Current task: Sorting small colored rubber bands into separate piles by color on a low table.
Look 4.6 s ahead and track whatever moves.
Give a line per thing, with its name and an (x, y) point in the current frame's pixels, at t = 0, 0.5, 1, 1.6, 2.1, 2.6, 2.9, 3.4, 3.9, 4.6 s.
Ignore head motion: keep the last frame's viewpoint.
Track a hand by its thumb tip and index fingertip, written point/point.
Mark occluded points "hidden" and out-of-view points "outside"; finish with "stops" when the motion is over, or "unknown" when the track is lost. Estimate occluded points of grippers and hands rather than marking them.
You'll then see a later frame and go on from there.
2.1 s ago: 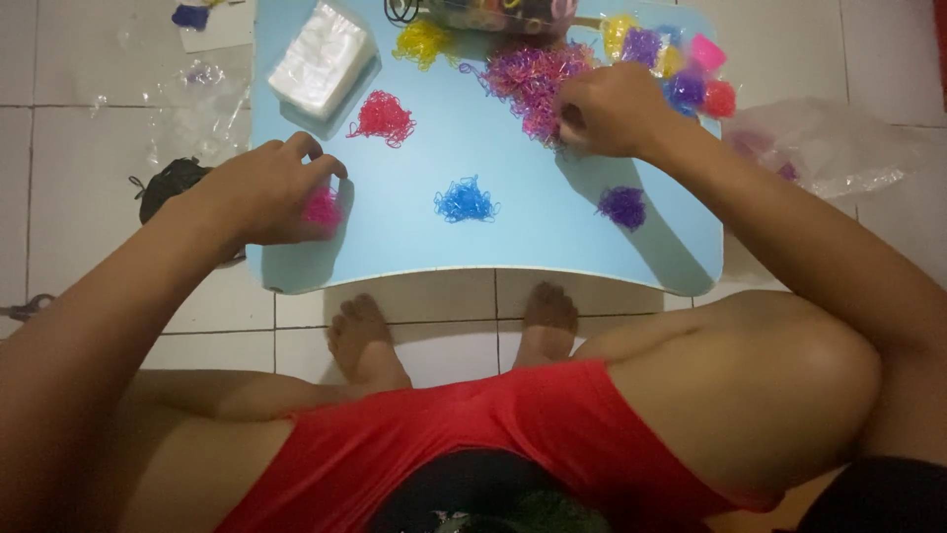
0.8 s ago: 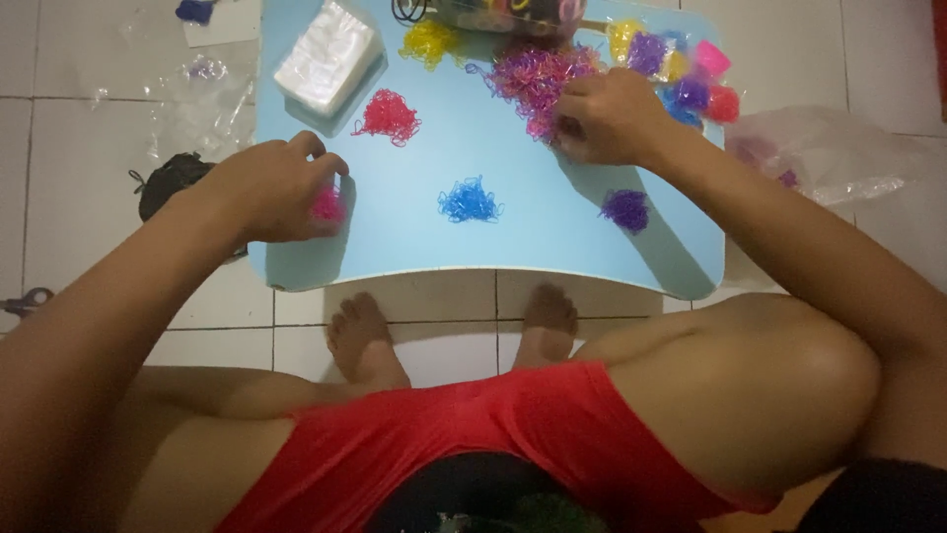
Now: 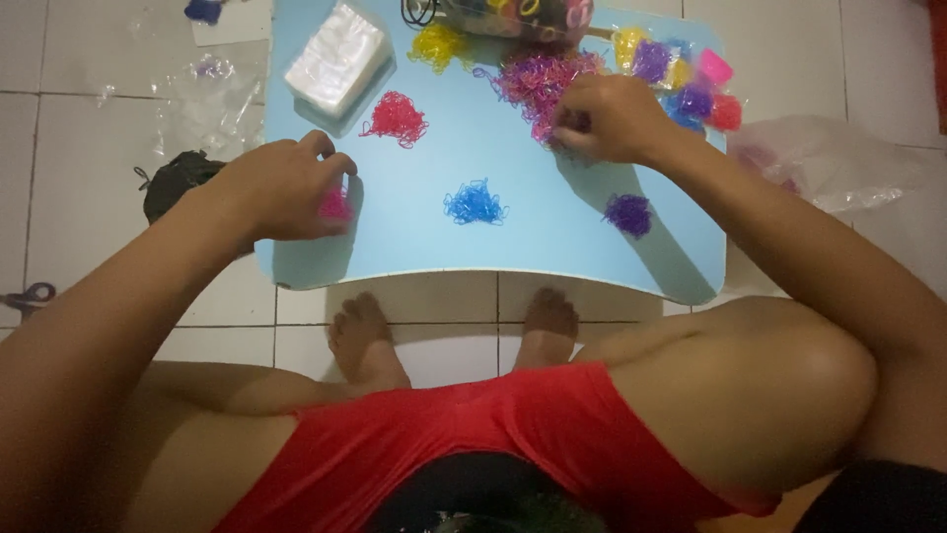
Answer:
small pink rubber band: hidden hidden hidden hidden hidden hidden (559, 64) (448, 139) (331, 178) hidden
left hand: (339, 222)/(345, 170) (336, 207)/(351, 158) (347, 195)/(355, 148) (334, 196)/(334, 154) (343, 197)/(349, 152) (336, 193)/(346, 151) (344, 185)/(351, 149) (441, 153)/(437, 144) (315, 177)/(317, 173) (325, 218)/(354, 172)
right hand: (566, 128)/(566, 125) (561, 102)/(557, 99) (571, 85)/(571, 77) (567, 118)/(564, 113) (553, 71)/(551, 71) (577, 80)/(579, 66) (559, 65)/(564, 52) (456, 135)/(461, 131) (554, 115)/(539, 98) (563, 103)/(555, 95)

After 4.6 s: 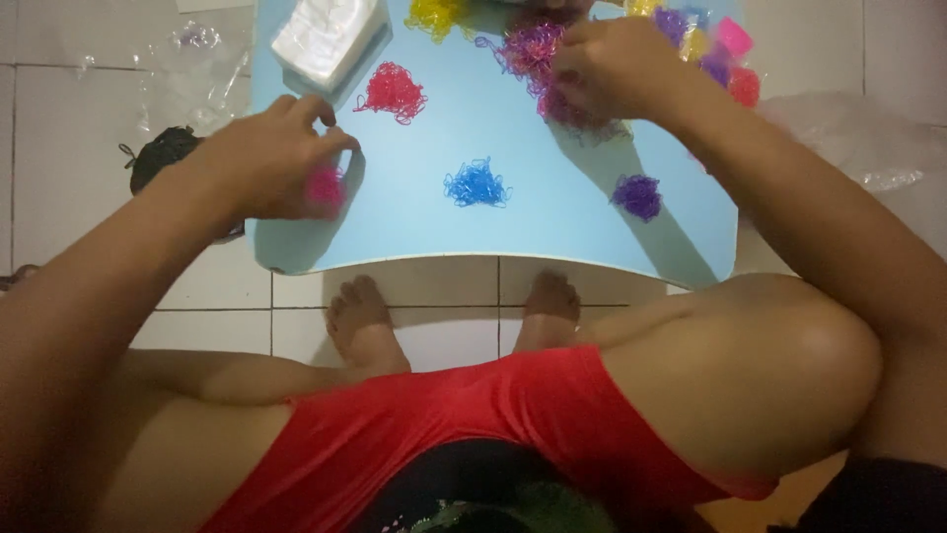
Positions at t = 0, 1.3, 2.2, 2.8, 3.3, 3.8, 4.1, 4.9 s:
left hand: (319, 197)/(349, 148) (337, 188)/(348, 175) (344, 186)/(352, 169) (336, 186)/(347, 167) (342, 182)/(344, 167) (338, 180)/(347, 161) (340, 194)/(347, 162) (463, 104)/(461, 88)
right hand: (569, 77)/(561, 68) (538, 57)/(533, 53) (540, 41)/(535, 38) (547, 47)/(545, 41) (548, 39)/(545, 32) (530, 52)/(524, 52) (517, 55)/(515, 51) (477, 74)/(470, 69)

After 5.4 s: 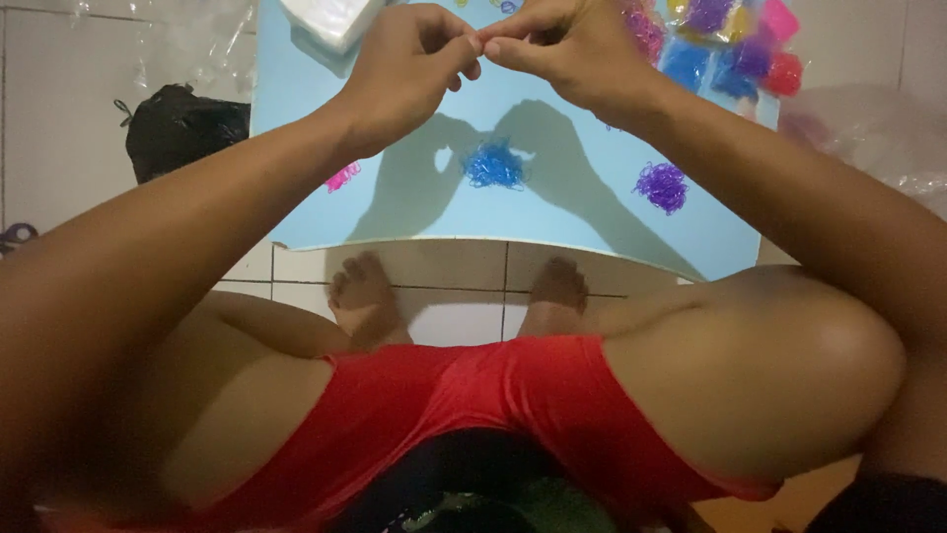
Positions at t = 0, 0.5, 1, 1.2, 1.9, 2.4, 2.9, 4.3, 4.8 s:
small red rubber band: (481, 43) (446, 21) hidden hidden hidden hidden hidden hidden hidden
left hand: (475, 47)/(482, 61) (445, 35)/(440, 35) (423, 65)/(420, 58) (443, 67)/(441, 54) (442, 152)/(432, 139) (440, 154)/(433, 143) (439, 154)/(438, 144) (451, 24)/(456, 11) (484, 52)/outside
right hand: (488, 53)/(477, 47) (504, 24)/(513, 17) (554, 34)/(552, 50) (589, 17)/(575, 20) (649, 117)/(637, 105) (649, 123)/(644, 109) (609, 94)/(613, 86) (572, 83)/(566, 49) (569, 83)/(565, 60)

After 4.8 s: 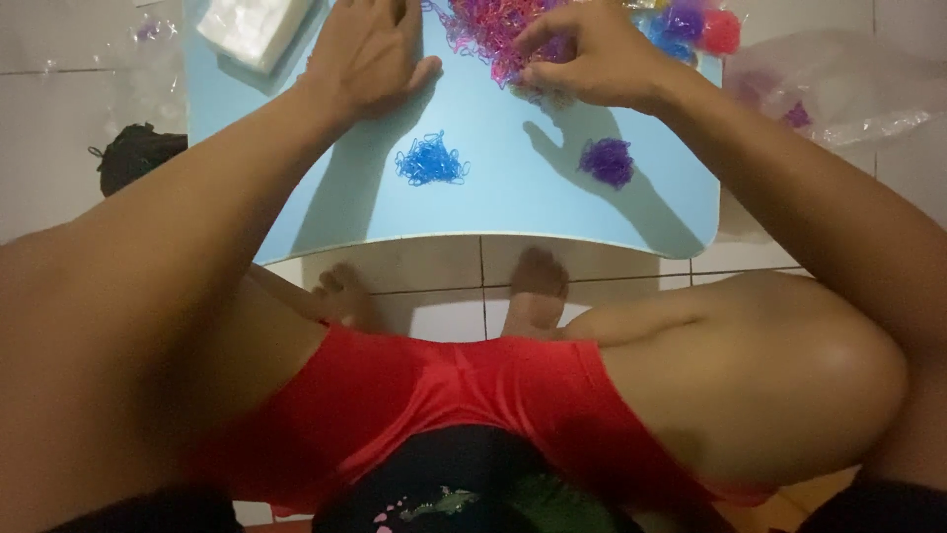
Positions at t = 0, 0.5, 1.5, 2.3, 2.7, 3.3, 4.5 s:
left hand: (437, 54)/outside (458, 70)/(454, 9) (439, 204)/(496, 165) (420, 222)/(470, 156) (396, 248)/(436, 185) (454, 160)/(435, 95) (489, 195)/(470, 124)
right hand: (522, 75)/(516, 52) (532, 85)/(522, 59) (582, 85)/(585, 82) (543, 78)/(542, 72) (545, 80)/(554, 67) (515, 103)/(518, 103) (655, 120)/(654, 101)

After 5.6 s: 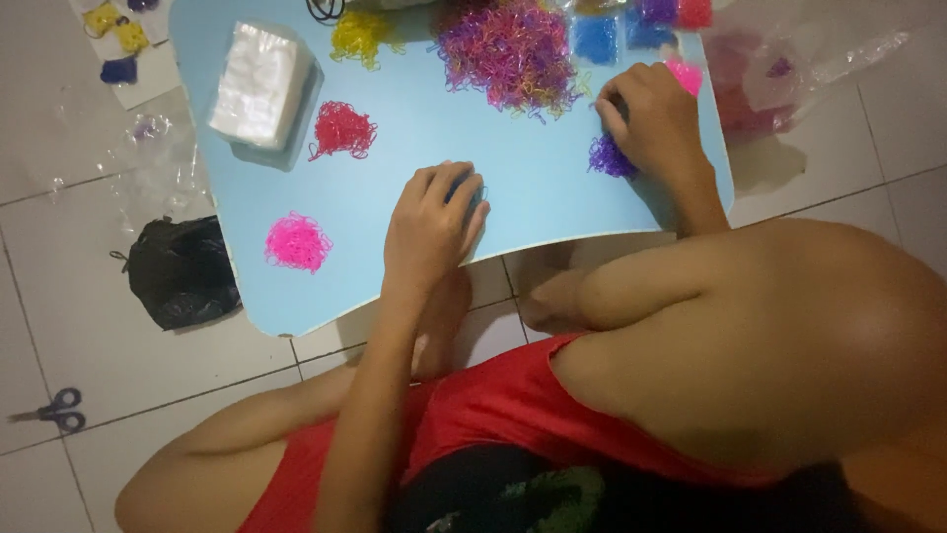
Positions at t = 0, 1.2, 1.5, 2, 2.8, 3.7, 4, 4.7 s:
left hand: (477, 202)/(476, 179) (475, 206)/(472, 174) (476, 204)/(472, 175) (476, 205)/(472, 172) (486, 222)/(463, 153) (497, 190)/(479, 159) (492, 191)/(492, 168) (505, 201)/(491, 172)
right hand: (604, 103)/(610, 99) (595, 164)/(601, 146) (598, 163)/(603, 156) (630, 175)/(612, 136) (583, 161)/(590, 161) (583, 156)/(595, 143) (581, 157)/(593, 144) (652, 119)/(634, 116)

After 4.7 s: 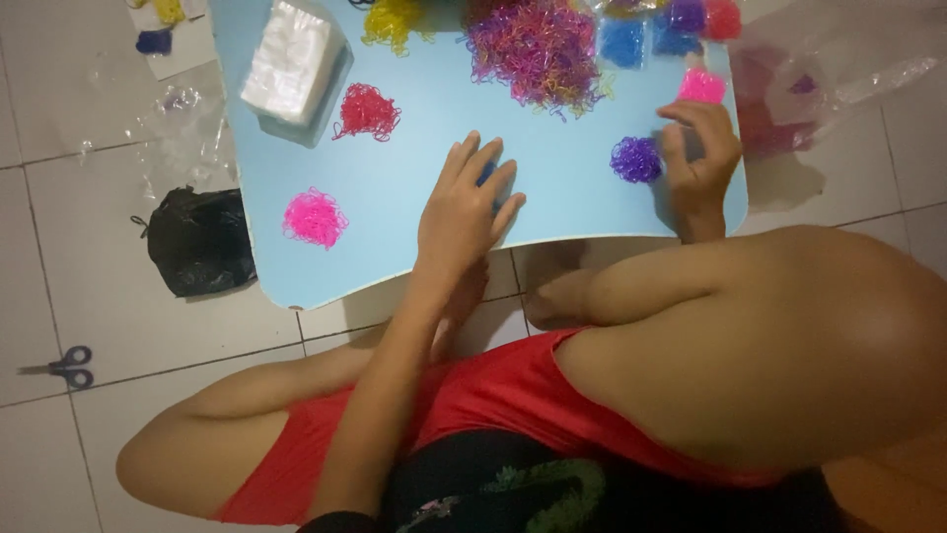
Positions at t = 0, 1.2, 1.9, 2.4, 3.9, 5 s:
left hand: (521, 194)/(510, 164) (523, 189)/(511, 158) (511, 192)/(503, 155) (506, 179)/(477, 125) (488, 167)/(477, 144) (449, 155)/(448, 146)
right hand: (674, 121)/(657, 117) (623, 94)/(619, 84) (547, 87)/(547, 77) (549, 85)/(547, 79) (531, 97)/(529, 93) (514, 104)/(520, 87)

